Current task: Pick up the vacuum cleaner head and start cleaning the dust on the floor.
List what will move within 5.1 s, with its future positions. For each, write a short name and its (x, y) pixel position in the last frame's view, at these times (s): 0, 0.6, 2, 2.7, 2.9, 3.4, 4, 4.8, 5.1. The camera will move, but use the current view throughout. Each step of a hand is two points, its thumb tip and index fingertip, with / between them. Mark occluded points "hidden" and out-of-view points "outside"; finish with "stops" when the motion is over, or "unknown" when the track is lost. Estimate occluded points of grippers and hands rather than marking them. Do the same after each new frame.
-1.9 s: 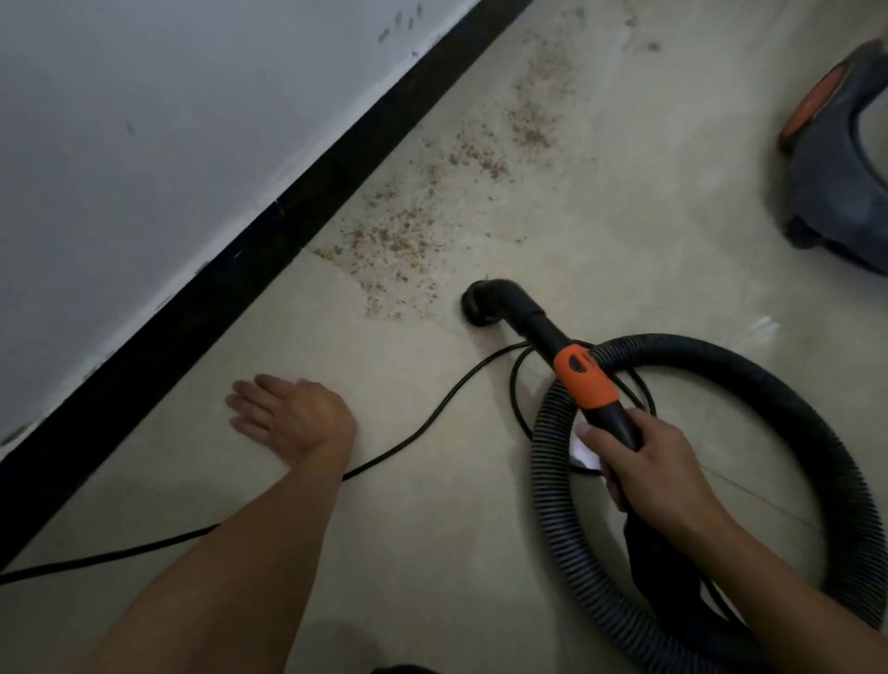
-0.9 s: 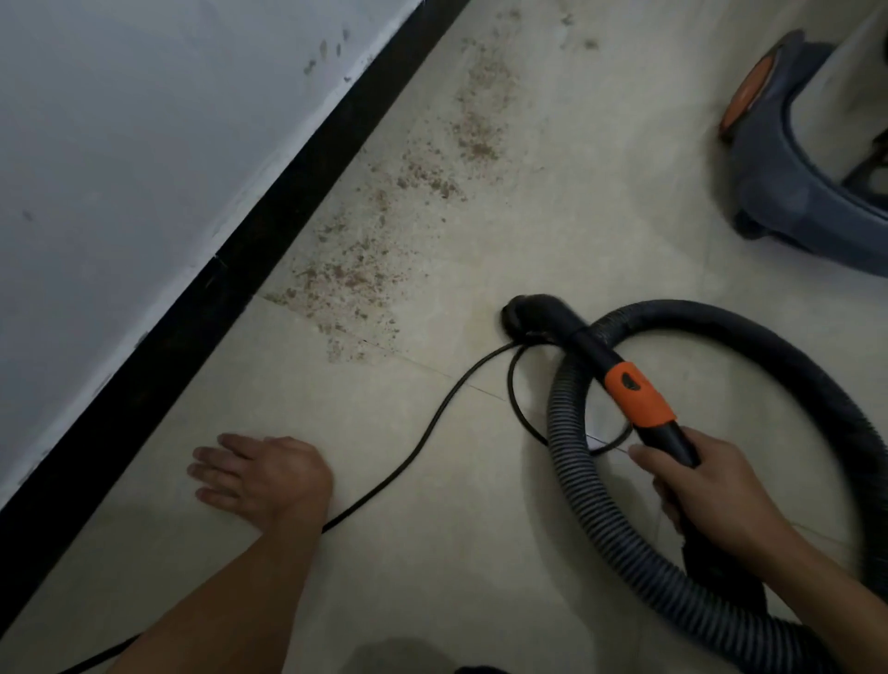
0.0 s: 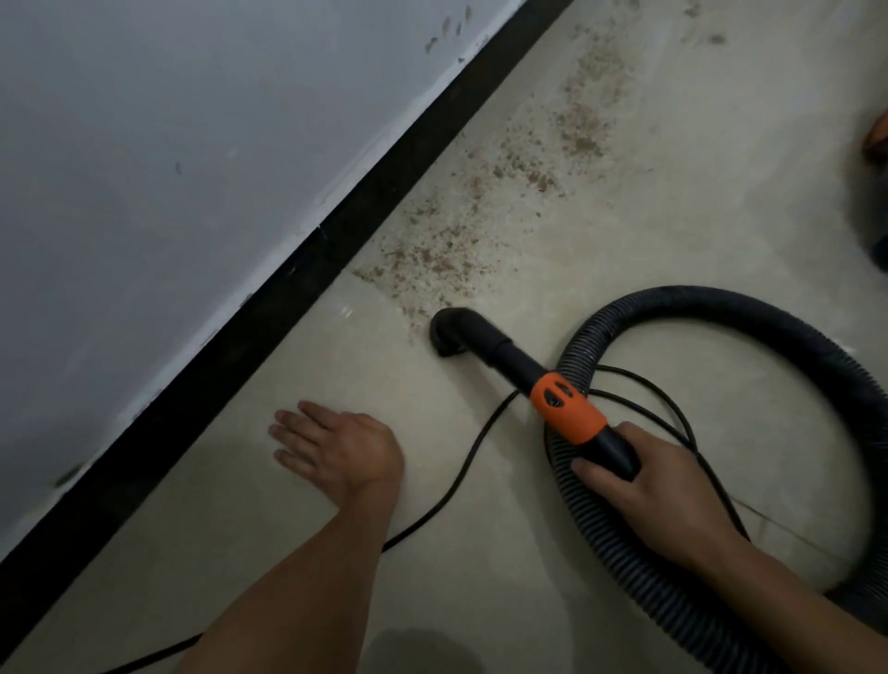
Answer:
black vacuum wand with orange collar, brush head and hose: (568, 409) (530, 366) (449, 338) (415, 377) (444, 416) (639, 413) (649, 361) (622, 312) (590, 357)
left hand: (350, 424)/(306, 416) (347, 419)/(309, 416) (345, 419)/(298, 409) (338, 512)/(281, 493) (342, 515)/(282, 493) (495, 447)/(453, 358) (483, 363)/(455, 298) (415, 366)/(389, 363) (390, 344)/(364, 335)
right hand: (573, 463)/(602, 469) (545, 415)/(569, 410) (477, 381)/(499, 373) (440, 430)/(461, 417) (486, 468)/(503, 449) (714, 473)/(720, 453) (766, 451)/(780, 432) (650, 379)/(685, 376) (637, 421)/(660, 402)

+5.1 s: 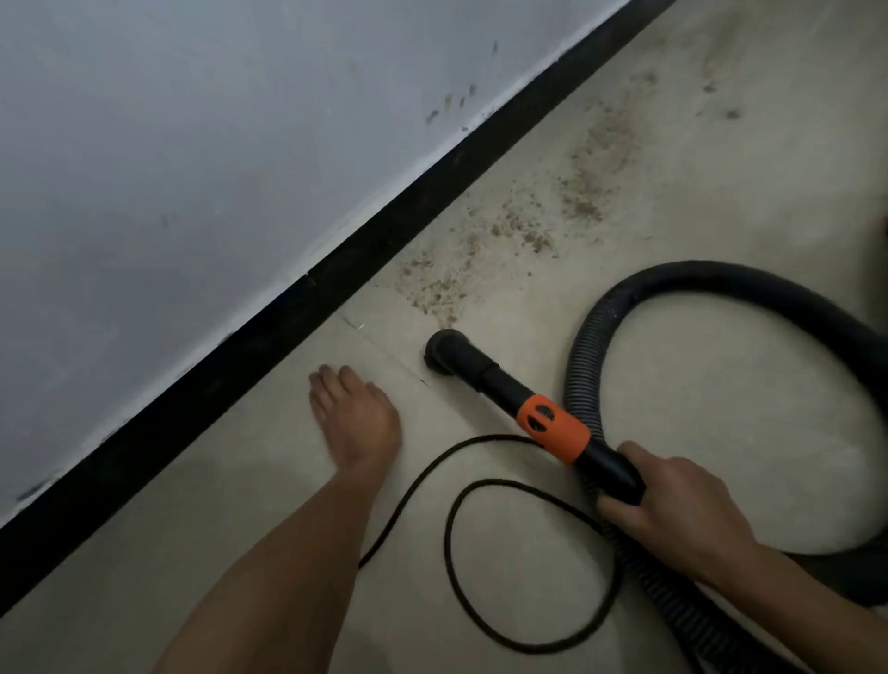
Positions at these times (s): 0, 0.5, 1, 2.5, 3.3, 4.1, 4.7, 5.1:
black vacuum wand with orange collar, brush head and hose: (554, 427) (554, 356) (536, 346) (469, 308) (607, 355) (593, 296) (537, 227) (540, 264)
left hand: (363, 390)/(342, 379) (365, 390)/(343, 375) (364, 388)/(342, 376) (366, 385)/(341, 372) (369, 398)/(347, 369) (422, 329)/(394, 317) (426, 319)/(395, 314) (425, 322)/(394, 310)
right hand: (596, 502)/(622, 485) (576, 428)/(605, 420) (565, 417)/(588, 411) (498, 375)/(518, 378) (638, 437)/(656, 438) (609, 365)/(624, 362) (556, 286)/(571, 285) (563, 327)/(575, 324)

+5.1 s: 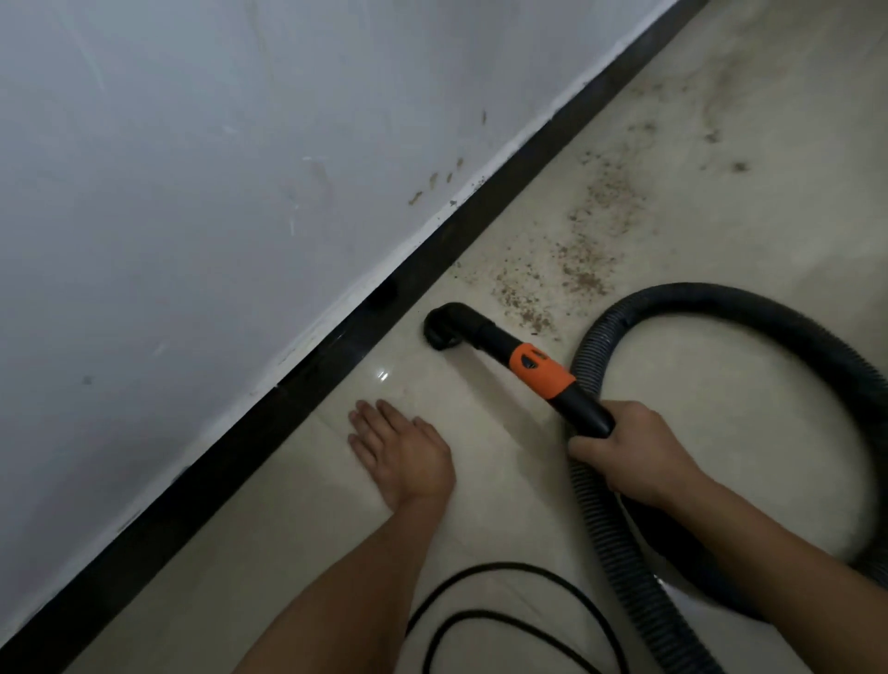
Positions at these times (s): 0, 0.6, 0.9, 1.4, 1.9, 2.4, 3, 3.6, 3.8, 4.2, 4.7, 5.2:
black vacuum wand with orange collar, brush head and hose: (541, 371) (666, 444) (651, 395) (606, 349) (569, 315) (521, 323) (713, 414) (740, 376) (688, 371) (673, 343) (649, 277) (592, 231)
left hand: (414, 423)/(380, 407) (414, 444)/(375, 411) (415, 445)/(377, 413) (415, 445)/(380, 415) (415, 445)/(381, 416) (415, 444)/(381, 413) (420, 449)/(401, 416) (494, 327)/(468, 308) (494, 331)/(469, 313) (497, 327)/(470, 315) stops
right hand: (570, 449)/(584, 446) (684, 551)/(705, 556) (655, 491)/(673, 501) (616, 429)/(630, 443) (583, 389)/(599, 401) (538, 403)/(553, 409) (724, 510)/(740, 512) (728, 464)/(745, 474) (687, 459)/(704, 466) (670, 421)/(687, 422) (641, 348)/(653, 353) (595, 291)/(607, 298)

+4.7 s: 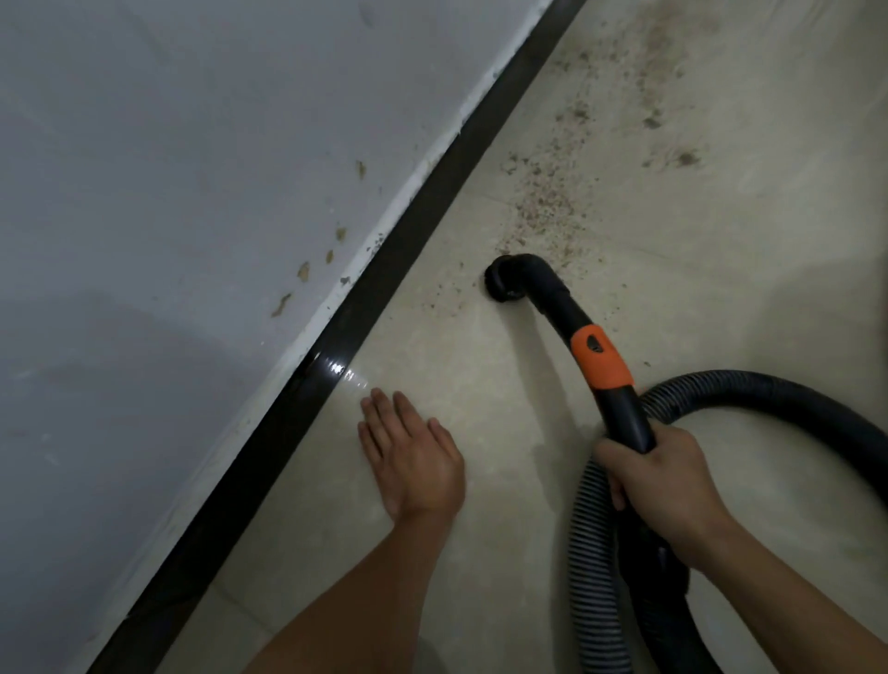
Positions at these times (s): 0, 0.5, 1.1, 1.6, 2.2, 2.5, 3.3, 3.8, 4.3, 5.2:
black vacuum wand with orange collar, brush head and hose: (601, 359) (525, 301) (561, 380) (780, 550) (786, 469) (732, 380) (588, 314) (561, 292) (581, 339) (760, 521)
left hand: (427, 425)/(395, 403) (429, 422)/(396, 402) (429, 423)/(396, 402) (429, 427)/(393, 403) (442, 397)/(397, 387) (445, 398)/(404, 384) (446, 397)/(405, 383) (446, 396)/(405, 383) (445, 395)/(403, 379) (443, 422)/(410, 421)
right hand: (600, 453)/(616, 465) (538, 380)/(553, 391) (592, 472)/(615, 476) outside (747, 573)/(766, 595) (696, 474)/(712, 488) (592, 396)/(608, 406) (569, 371)/(583, 377) (612, 427)/(635, 427) (799, 667)/(832, 665)

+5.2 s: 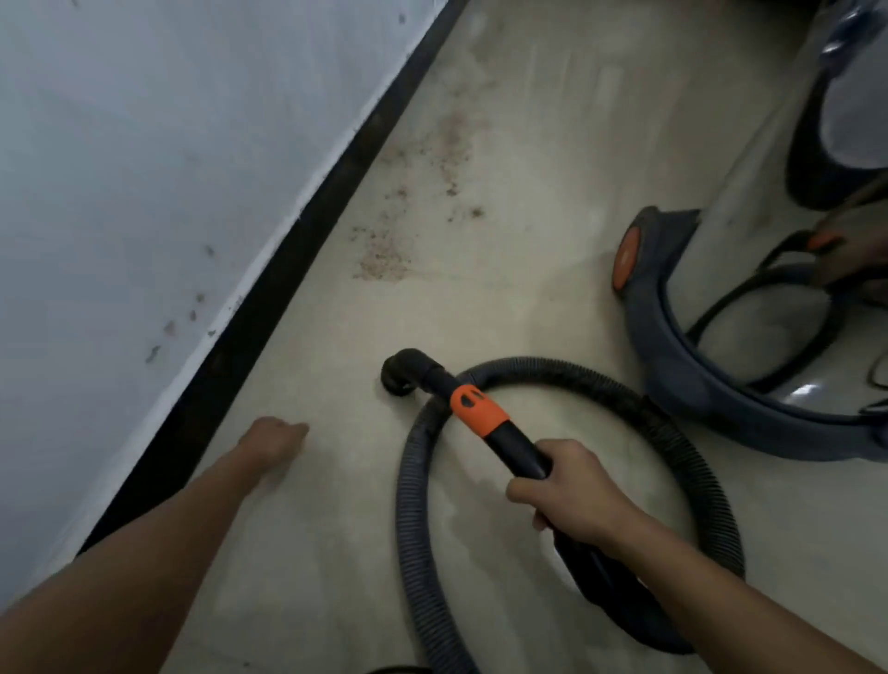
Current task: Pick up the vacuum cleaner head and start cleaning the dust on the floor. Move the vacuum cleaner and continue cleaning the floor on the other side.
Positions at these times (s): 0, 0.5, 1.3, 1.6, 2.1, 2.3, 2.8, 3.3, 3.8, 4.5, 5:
black vacuum wand with orange collar, brush head and hose: (479, 411) (612, 387) hidden hidden hidden hidden hidden hidden hidden outside outside
gray and steel canister vacuum cleaner: (784, 257) (784, 257) (784, 257) (784, 257) (784, 257) (784, 257) (784, 257) (784, 257) outside (748, 150) (769, 97)
left hand: (307, 426)/(286, 436) (420, 265)/(462, 346) unknown
right hand: (511, 491)/(528, 483) (754, 671)/(818, 631) unknown

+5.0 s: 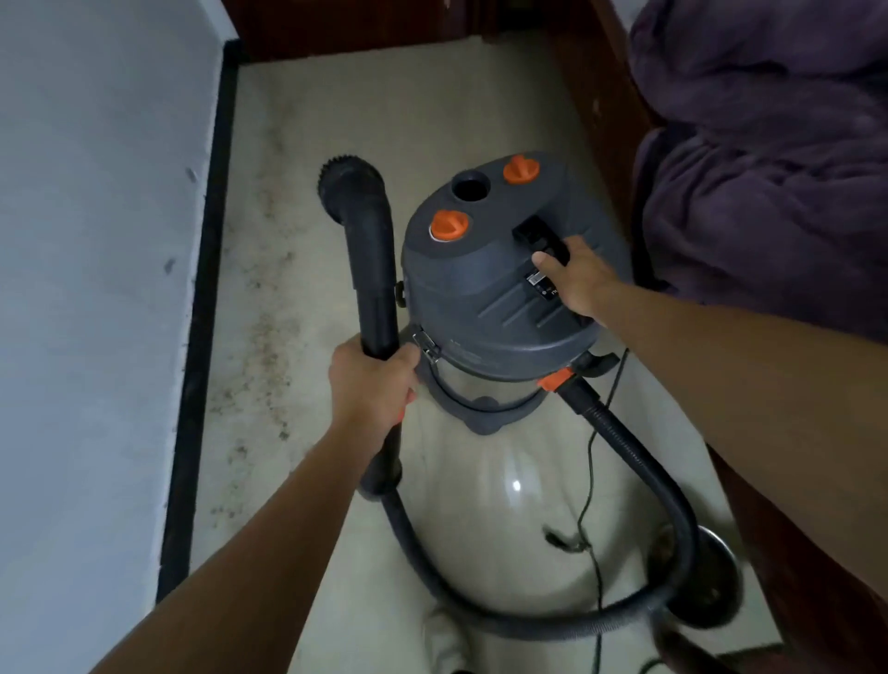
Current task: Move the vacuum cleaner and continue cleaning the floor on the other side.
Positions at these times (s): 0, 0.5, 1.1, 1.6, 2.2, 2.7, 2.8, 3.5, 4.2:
black vacuum wand with orange collar, brush head and hose: (390, 403) (387, 272) (385, 166) (197, 238) (100, 509) outside outside (309, 613) (306, 600)
gray and steel canister vacuum cleaner: (506, 285) (490, 215) (498, 158) (512, 153) stops
left hand: (405, 355)/(399, 365) (401, 237)/(394, 243) (378, 115)/(377, 143) (174, 184)/(165, 196) (100, 468)/(74, 494) (158, 659)/outside outside outside outside
right hand: (536, 252)/(555, 249) (514, 141)/(531, 148) (526, 53)/(545, 59) (275, 330)/(270, 303) (212, 587)/(224, 546) outside outside (333, 651)/(351, 644) (345, 613)/(349, 610)

